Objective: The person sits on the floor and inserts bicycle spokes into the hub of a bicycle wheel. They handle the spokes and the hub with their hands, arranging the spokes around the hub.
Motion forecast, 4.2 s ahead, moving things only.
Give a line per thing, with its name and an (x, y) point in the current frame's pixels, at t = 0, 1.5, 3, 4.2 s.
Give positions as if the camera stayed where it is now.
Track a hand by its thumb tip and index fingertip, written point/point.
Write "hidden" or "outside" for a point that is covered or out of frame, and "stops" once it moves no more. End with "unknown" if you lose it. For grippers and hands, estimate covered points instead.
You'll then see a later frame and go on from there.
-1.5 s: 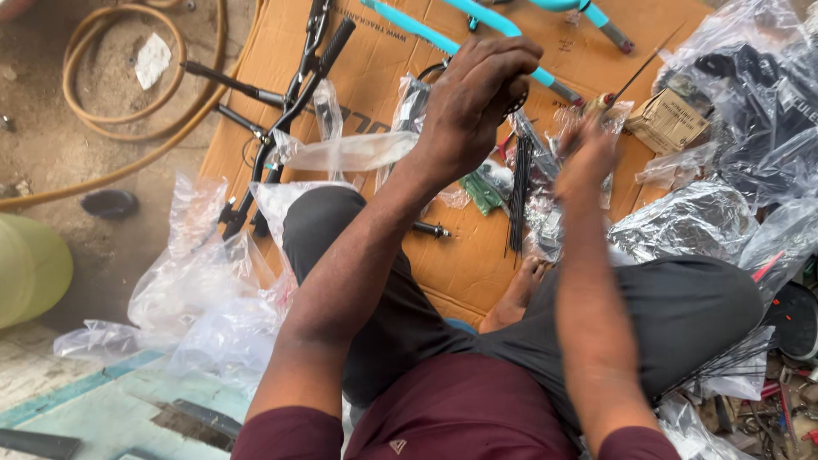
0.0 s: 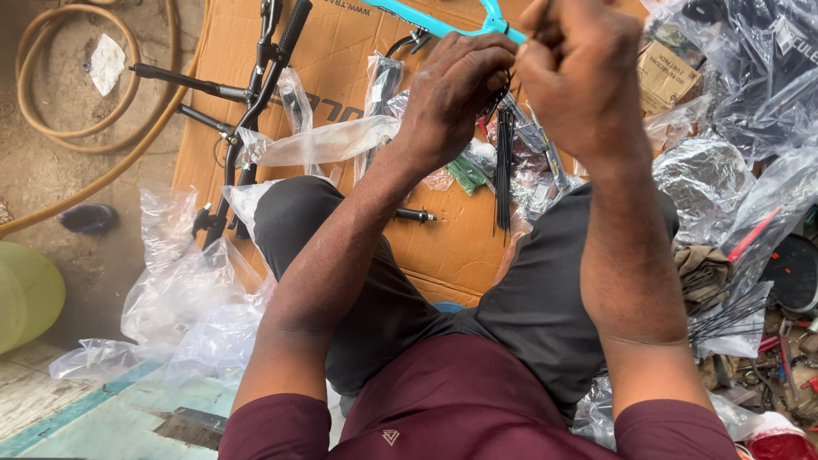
black bicycle wheel hub: (491, 87) (462, 90) (459, 52) hidden
left hand: (503, 72)/(506, 54) (474, 67)/(479, 47) (430, 42)/outside unknown
right hand: (544, 32)/(533, 32) (483, 40)/(492, 29) (467, 92)/(457, 60) (480, 141)/(479, 67)

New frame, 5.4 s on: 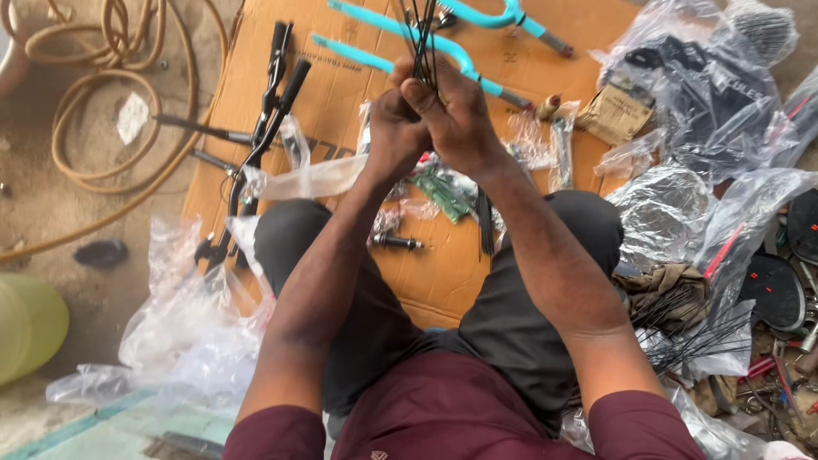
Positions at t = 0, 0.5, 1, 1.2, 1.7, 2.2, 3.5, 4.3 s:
black bicycle wheel hub: hidden (413, 93) (427, 78) (426, 88) (427, 90) (419, 105) (433, 126) (439, 132)
bunch of black spokes: hidden hidden hidden hidden (509, 178) (528, 123) (558, 133) (563, 136)
left hand: (442, 107)/(436, 109) (352, 43)/(359, 68) (325, 12)/(367, 38) (346, 13)/(374, 34) (333, 3)/(374, 35) (340, 7)/(380, 42) (368, 32)/(403, 69) (385, 36)/(418, 73)
right hand: (408, 84)/(403, 73) (534, 92)/(531, 99) (482, 184)/(496, 180) (492, 188)/(500, 191) (514, 178)/(516, 181) (527, 124)/(524, 131) (553, 132)/(549, 115) (552, 134)/(546, 120)

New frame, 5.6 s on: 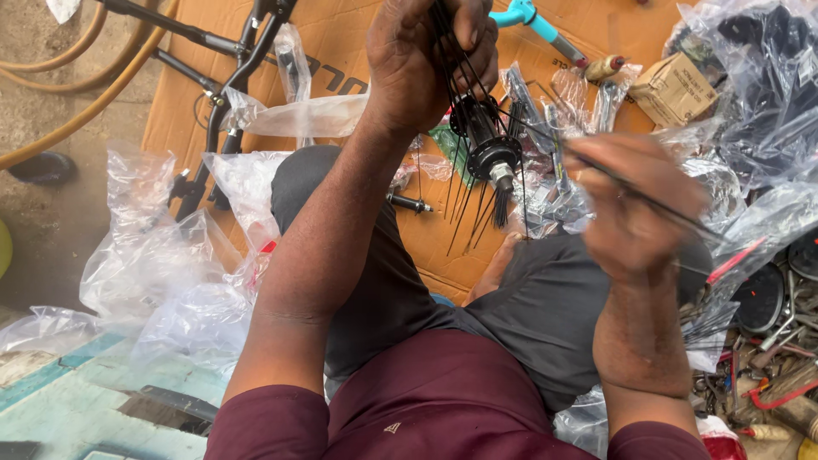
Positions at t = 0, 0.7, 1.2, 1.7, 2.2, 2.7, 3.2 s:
black bicycle wheel hub: (484, 138) (492, 137) (494, 144) (496, 143) (471, 101) (464, 101) (470, 92)
bunch of black spokes: (633, 189) (623, 177) (664, 202) (621, 178) (706, 200) (753, 217) (690, 175)
left hand: outside/(455, 45) outside/(461, 48) outside/(480, 55) outside/(480, 47) outside outside/(435, 4) outside/(442, 4)
right hand: (584, 166)/(585, 144) (589, 129)/(579, 126) (669, 226)/(672, 188) (603, 176)/(613, 157) (810, 252)/(788, 207) outside/(797, 241) (753, 214)/(742, 173)

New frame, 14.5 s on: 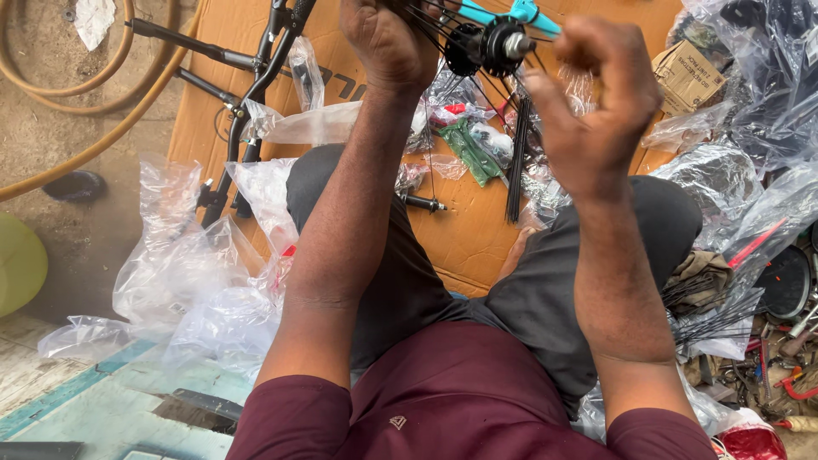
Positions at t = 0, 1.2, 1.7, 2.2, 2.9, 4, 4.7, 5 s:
black bicycle wheel hub: hidden hidden hidden (461, 57) (485, 86) (501, 82) (497, 83) (489, 87)
small bunch of black spokes: hidden hidden (512, 129) (593, 70) (660, 139) (622, 100) (589, 88) (671, 137)
right hand: (530, 72)/(561, 33) (512, 125)/(519, 130) (508, 127)/(515, 135) (634, 40)/(619, 51) (676, 163)/(685, 123) (594, 102)/(604, 81) (541, 81)/(542, 66) (764, 189)/(745, 141)

